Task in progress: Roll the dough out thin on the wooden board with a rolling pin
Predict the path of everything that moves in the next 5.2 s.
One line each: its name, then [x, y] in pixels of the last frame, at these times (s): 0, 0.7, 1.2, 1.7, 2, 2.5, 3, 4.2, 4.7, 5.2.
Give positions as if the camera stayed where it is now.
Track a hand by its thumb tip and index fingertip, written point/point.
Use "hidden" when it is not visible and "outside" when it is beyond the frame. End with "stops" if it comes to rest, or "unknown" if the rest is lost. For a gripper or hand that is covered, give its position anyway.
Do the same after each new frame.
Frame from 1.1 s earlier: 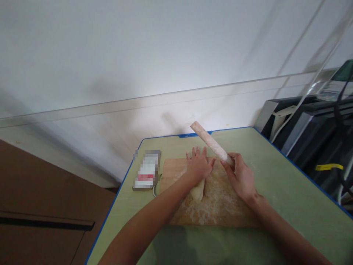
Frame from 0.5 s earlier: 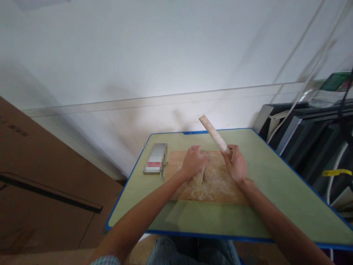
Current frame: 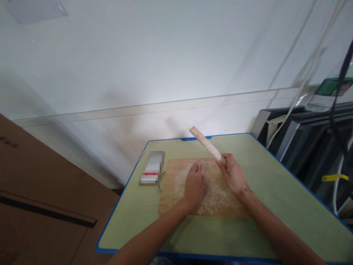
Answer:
wooden rolling pin: [210, 147] [195, 175] [201, 174] [201, 188] [201, 186] [202, 185] [204, 190] [204, 205] [206, 215] [202, 195]
left hand: [199, 176]/[203, 163] [182, 161]/[181, 160] [186, 164]/[189, 158] [186, 176]/[187, 168] [187, 174]/[187, 175] [184, 173]/[187, 169] [186, 178]/[188, 166] [183, 203]/[183, 183] [183, 217]/[184, 195] [188, 193]/[186, 180]
right hand: [218, 160]/[220, 158] [207, 180]/[206, 175] [209, 168]/[207, 168] [212, 185]/[214, 180] [212, 185]/[212, 181] [215, 177]/[211, 174] [219, 182]/[214, 170] [224, 206]/[219, 192] [222, 223]/[220, 208] [214, 196]/[214, 185]

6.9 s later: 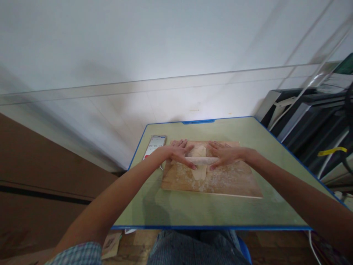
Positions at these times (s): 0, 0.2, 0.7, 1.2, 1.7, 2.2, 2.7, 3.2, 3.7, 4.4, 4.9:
wooden rolling pin: [201, 160] [201, 161] [202, 159] [201, 157] [202, 154] [201, 154] [200, 152] [200, 149] [199, 145] stops
piece of pale dough: [199, 162] [200, 162] [199, 162] [199, 162] [199, 161] [199, 161] [199, 161] [199, 159] [199, 154] [198, 146] [198, 149]
left hand: [195, 170]/[193, 145] [195, 170]/[193, 145] [196, 169]/[198, 144] [196, 162]/[199, 144] [196, 159]/[192, 151] [197, 147]/[190, 147] [196, 144]/[189, 145] [194, 138]/[187, 138] [191, 133]/[185, 134] [189, 131]/[185, 134] [189, 135]/[186, 140]
right hand: [210, 168]/[205, 148] [210, 169]/[204, 146] [212, 168]/[203, 143] [211, 164]/[203, 147] [209, 158]/[205, 144] [204, 150]/[206, 142] [205, 144]/[208, 140] [205, 138]/[210, 141] [205, 133]/[212, 139] [206, 131]/[211, 138] [208, 138]/[211, 144]

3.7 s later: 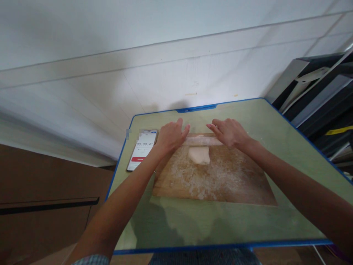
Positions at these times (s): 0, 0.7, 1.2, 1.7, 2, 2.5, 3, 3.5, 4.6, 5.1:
wooden rolling pin: [199, 140] [198, 138] [198, 140] [200, 144] [200, 145] [199, 144] [197, 143] [195, 140] [206, 117] [202, 121]
piece of pale dough: [199, 151] [197, 141] [198, 145] [199, 151] [199, 152] [198, 150] [197, 151] [202, 158] [200, 166] [204, 171]
left hand: [188, 126]/[181, 126] [185, 122]/[180, 126] [186, 129]/[182, 134] [190, 137]/[185, 140] [190, 138]/[185, 140] [190, 135]/[184, 140] [187, 143]/[187, 137] [206, 177]/[204, 155] [210, 145]/[208, 139] [215, 156]/[208, 144]
right hand: [206, 125]/[214, 130] [207, 122]/[213, 129] [210, 131]/[214, 137] [214, 139]/[214, 137] [214, 141]/[215, 137] [213, 139]/[212, 137] [208, 148]/[212, 142] [209, 148]/[211, 141] [220, 132]/[222, 132] [218, 133]/[220, 134]

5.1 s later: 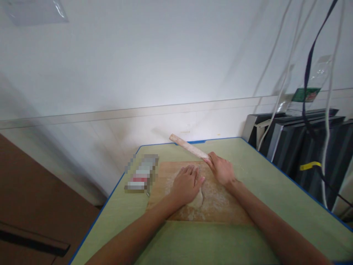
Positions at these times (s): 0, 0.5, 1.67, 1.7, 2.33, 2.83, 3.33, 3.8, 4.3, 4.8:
wooden rolling pin: [192, 149] [193, 150] [191, 168] [191, 168] [193, 169] [193, 170] [194, 172] [195, 173] [196, 175] [195, 178]
piece of pale dough: [195, 194] [194, 193] [193, 179] stops
left hand: [202, 177]/[199, 169] [197, 181]/[201, 171] [180, 161]/[175, 169] [180, 160]/[175, 169] [181, 164]/[177, 171] [180, 166]/[177, 171] [185, 167]/[180, 177] [184, 168]/[182, 172] [183, 168]/[178, 175] [187, 170]/[179, 183]
right hand: [205, 159]/[208, 160] [204, 159]/[208, 160] [201, 165]/[207, 168] [201, 165]/[207, 168] [206, 163]/[210, 170] [206, 164]/[208, 169] [207, 169]/[213, 174] [208, 168]/[212, 173] [207, 168]/[210, 174] [210, 173]/[215, 177]

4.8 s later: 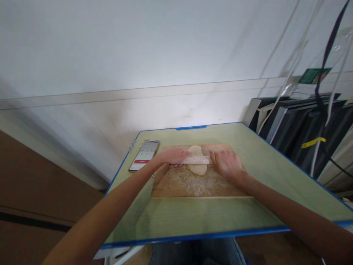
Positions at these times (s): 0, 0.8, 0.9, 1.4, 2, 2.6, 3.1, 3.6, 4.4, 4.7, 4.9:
wooden rolling pin: [196, 160] [198, 161] [198, 161] [197, 162] [200, 163] [199, 165] [201, 168] [202, 170] [202, 165] [202, 168] [202, 170]
left hand: [189, 152]/[181, 165] [186, 155]/[178, 163] [187, 155]/[178, 164] [188, 153]/[182, 163] [187, 158]/[179, 167] [190, 157]/[180, 173] [189, 162]/[180, 172] [190, 165]/[180, 175] [189, 157]/[180, 167] [189, 162]/[182, 170] [190, 166]/[183, 171]
right hand: [212, 155]/[215, 159] [209, 152]/[215, 159] [211, 154]/[215, 158] [212, 155]/[217, 162] [208, 153]/[213, 160] [214, 160]/[220, 165] [212, 157]/[218, 166] [215, 161]/[221, 170] [216, 156]/[214, 159] [217, 162]/[214, 162] [218, 165]/[214, 164]

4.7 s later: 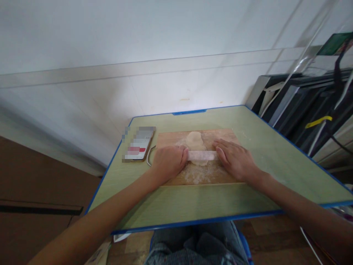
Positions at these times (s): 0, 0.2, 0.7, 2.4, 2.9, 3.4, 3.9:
wooden rolling pin: [201, 155] [201, 157] [201, 161] [199, 150] [199, 160] [199, 167] [199, 162]
left hand: [187, 149]/[180, 157] [187, 154]/[180, 158] [187, 162]/[182, 162] unknown
right hand: [217, 148]/[213, 149] [217, 151]/[213, 150] [219, 157]/[213, 151] [209, 143]/[204, 140] [213, 159]/[209, 148] [215, 171]/[211, 155] [214, 164]/[215, 157]

